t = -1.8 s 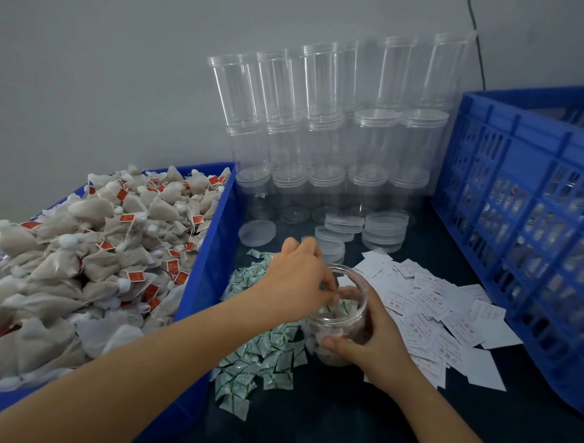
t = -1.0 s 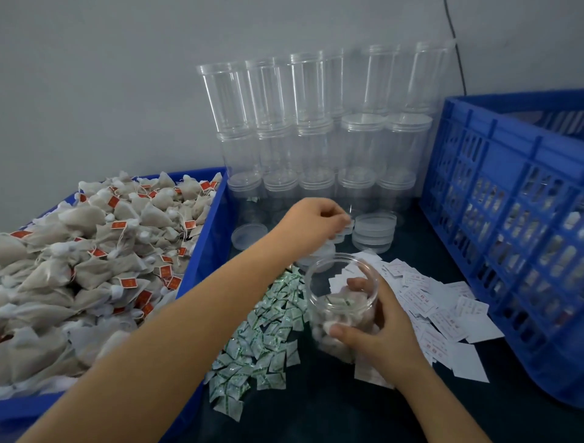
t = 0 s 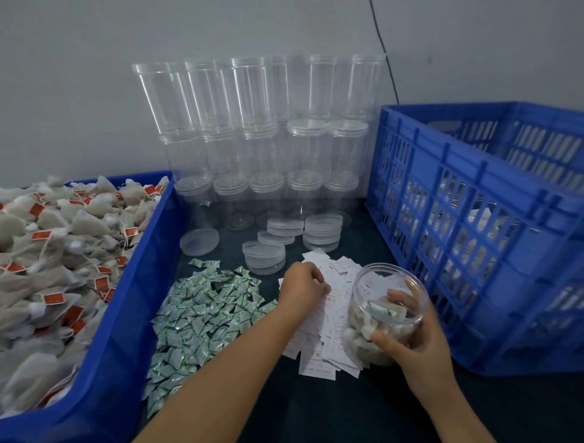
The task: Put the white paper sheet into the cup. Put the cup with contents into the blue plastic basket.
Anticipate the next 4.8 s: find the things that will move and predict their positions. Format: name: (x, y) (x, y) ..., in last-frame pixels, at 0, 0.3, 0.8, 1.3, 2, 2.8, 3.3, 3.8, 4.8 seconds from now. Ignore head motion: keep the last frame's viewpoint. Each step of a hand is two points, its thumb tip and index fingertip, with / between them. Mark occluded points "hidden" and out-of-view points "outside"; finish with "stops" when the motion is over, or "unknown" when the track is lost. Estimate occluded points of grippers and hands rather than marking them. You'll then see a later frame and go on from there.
clear plastic cup with tea bags: (383, 315) (384, 316) (383, 317) (386, 316) (384, 317) (390, 309) (414, 213) (492, 68) (575, 263)
white paper slip with red print: (318, 272) (320, 260) (396, 266) (390, 298) (387, 324) (395, 322) (423, 217) (502, 59) hidden
left hand: (328, 284)/(321, 282) (321, 260)/(322, 256) (388, 247)/(387, 250) (392, 277)/(389, 279) (401, 303)/(361, 232) (405, 359)/(393, 288) (435, 267)/(389, 190) (413, 205)/(397, 169) (411, 223)/(410, 194)
right hand: (370, 343)/(394, 282) (367, 341)/(395, 283) (364, 340)/(393, 286) (363, 342)/(392, 287) (360, 336)/(394, 284) (389, 328)/(371, 240) unknown

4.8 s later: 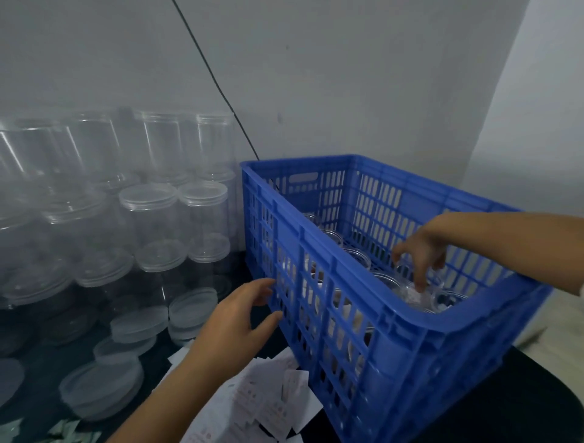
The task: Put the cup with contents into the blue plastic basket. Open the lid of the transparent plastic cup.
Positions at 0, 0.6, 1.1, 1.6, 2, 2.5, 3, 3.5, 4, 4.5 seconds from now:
clear plastic cup: (47, 163) (47, 163) (47, 163) (47, 163) (52, 161) (20, 208) outside outside outside outside
translucent screw lid: (30, 123) (30, 123) (30, 123) (30, 123) (29, 122) (44, 170) outside outside outside outside
left hand: (282, 311)/(277, 274) (268, 317)/(264, 280) (121, 361)/(124, 315) (68, 387)/(81, 339) (72, 389)/(83, 343) (1, 352)/outside outside/(13, 415) outside/(23, 430) outside/(27, 393) outside/(68, 415)
right hand: (415, 291)/(392, 256) (379, 206)/(361, 179) (191, 157)/(206, 129) (159, 198)/(192, 158) outside/(45, 105) outside/(78, 139) (16, 425)/(55, 421) (54, 430)/(70, 410) outside/(62, 377) outside

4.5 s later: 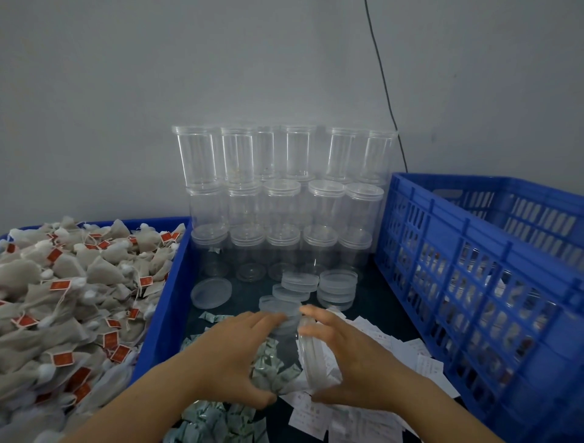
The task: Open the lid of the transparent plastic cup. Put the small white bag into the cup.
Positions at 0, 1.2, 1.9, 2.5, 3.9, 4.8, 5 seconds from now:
clear plastic cup: (281, 352) (281, 339) (213, 261) (218, 262) (223, 391) (231, 393) (231, 390)
translucent screw lid: (313, 352) (333, 344) (274, 316) (242, 300) stops
white tea bag with red tag: hidden hidden hidden hidden hidden (220, 338) (225, 363)
left hand: (284, 392)/(293, 304) (286, 380)/(284, 292) (238, 269)/(189, 239) (240, 277)/(202, 248) (106, 299)/(78, 271) (217, 330)/(228, 303) (224, 354)/(235, 334)
right hand: (305, 403)/(291, 321) (329, 373)/(308, 300) (241, 278)/(262, 269) (244, 252)/(250, 256) outside/(229, 340) (204, 421)/(241, 327) (206, 426)/(243, 330)

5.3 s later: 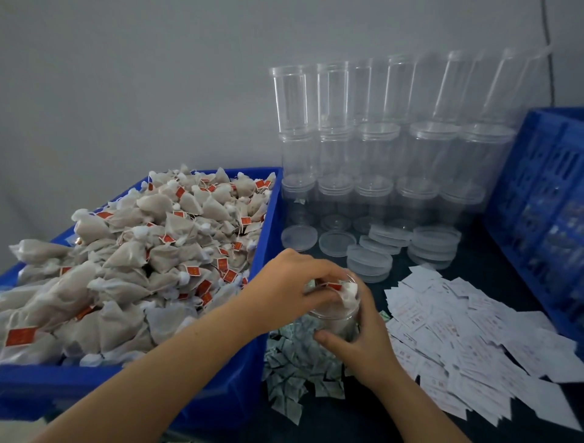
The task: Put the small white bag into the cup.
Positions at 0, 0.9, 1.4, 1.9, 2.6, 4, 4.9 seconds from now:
white tea bag with red tag: (338, 297) (320, 345) (316, 350) (312, 349) (311, 350) (314, 343) hidden
white tea bag with red tag: hidden hidden hidden hidden (128, 232) (310, 267) (324, 320)
left hand: (337, 288)/(350, 272) (336, 309)/(340, 313) (275, 228)/(276, 228) (190, 244)/(178, 229) (162, 242)/(163, 251) (317, 261)/(324, 248) (336, 298)/(342, 303)
right hand: (309, 334)/(337, 267) (303, 345)/(329, 271) (306, 347)/(333, 274) (306, 349)/(333, 272) (307, 349)/(335, 268) (305, 341)/(334, 272) (304, 339)/(330, 270)

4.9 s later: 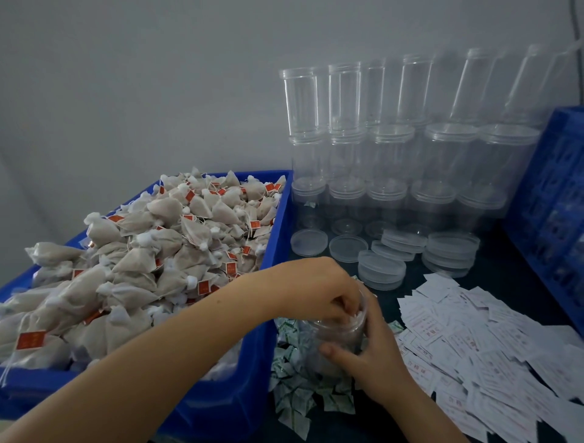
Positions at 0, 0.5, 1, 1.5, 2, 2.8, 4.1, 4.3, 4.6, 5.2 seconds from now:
clear plastic cup: (333, 336) (330, 332) (328, 335) (327, 330) stops
white tea bag with red tag: (334, 331) (332, 348) (330, 355) (327, 356) (327, 349) (329, 340) hidden hidden hidden hidden
white tea bag with red tag: hidden hidden hidden hidden (205, 235) (266, 220) (322, 314) (324, 315) (323, 323) (317, 326)
left hand: (347, 308)/(353, 313) (346, 327)/(343, 335) (338, 290)/(347, 296) (237, 231)/(237, 226) (230, 264)/(215, 234) (270, 222)/(254, 206) (332, 296)/(339, 281) (337, 307)/(332, 283) (339, 311)/(332, 290) (280, 231)/(279, 229)
right hand: (313, 350)/(341, 278) (313, 353)/(341, 278) (312, 351)/(340, 275) (315, 359)/(340, 284) (309, 362)/(333, 283) (307, 367)/(332, 283) (309, 353)/(332, 278) (310, 354)/(331, 280) (311, 355)/(330, 283) (312, 359)/(331, 286)

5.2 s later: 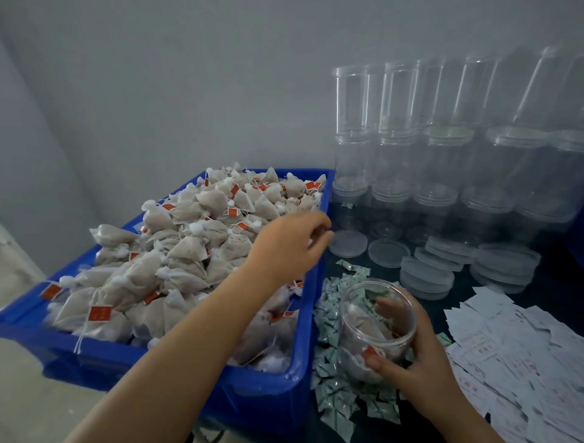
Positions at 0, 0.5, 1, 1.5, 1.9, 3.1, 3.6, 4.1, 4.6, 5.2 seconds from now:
white tea bag with red tag: hidden hidden (198, 218) (202, 212) (232, 195) (380, 303) (380, 329) (377, 328) (370, 329) (369, 329)
left hand: (330, 230)/(329, 227) (231, 236)/(227, 206) (220, 235)/(222, 221) (220, 212)/(219, 220) (247, 189)/(234, 184) (392, 305)/(389, 289) (391, 322)/(391, 316) (386, 296)/(383, 290) (284, 240)/(282, 224) (269, 260)/(248, 250)
right hand: (361, 362)/(382, 290) (364, 371)/(388, 289) (363, 367)/(387, 288) (364, 368)/(388, 287) (363, 365)/(391, 286) (358, 351)/(379, 291) (360, 359)/(383, 285) (362, 360)/(385, 285) (359, 366)/(384, 293) (362, 372)/(379, 288)

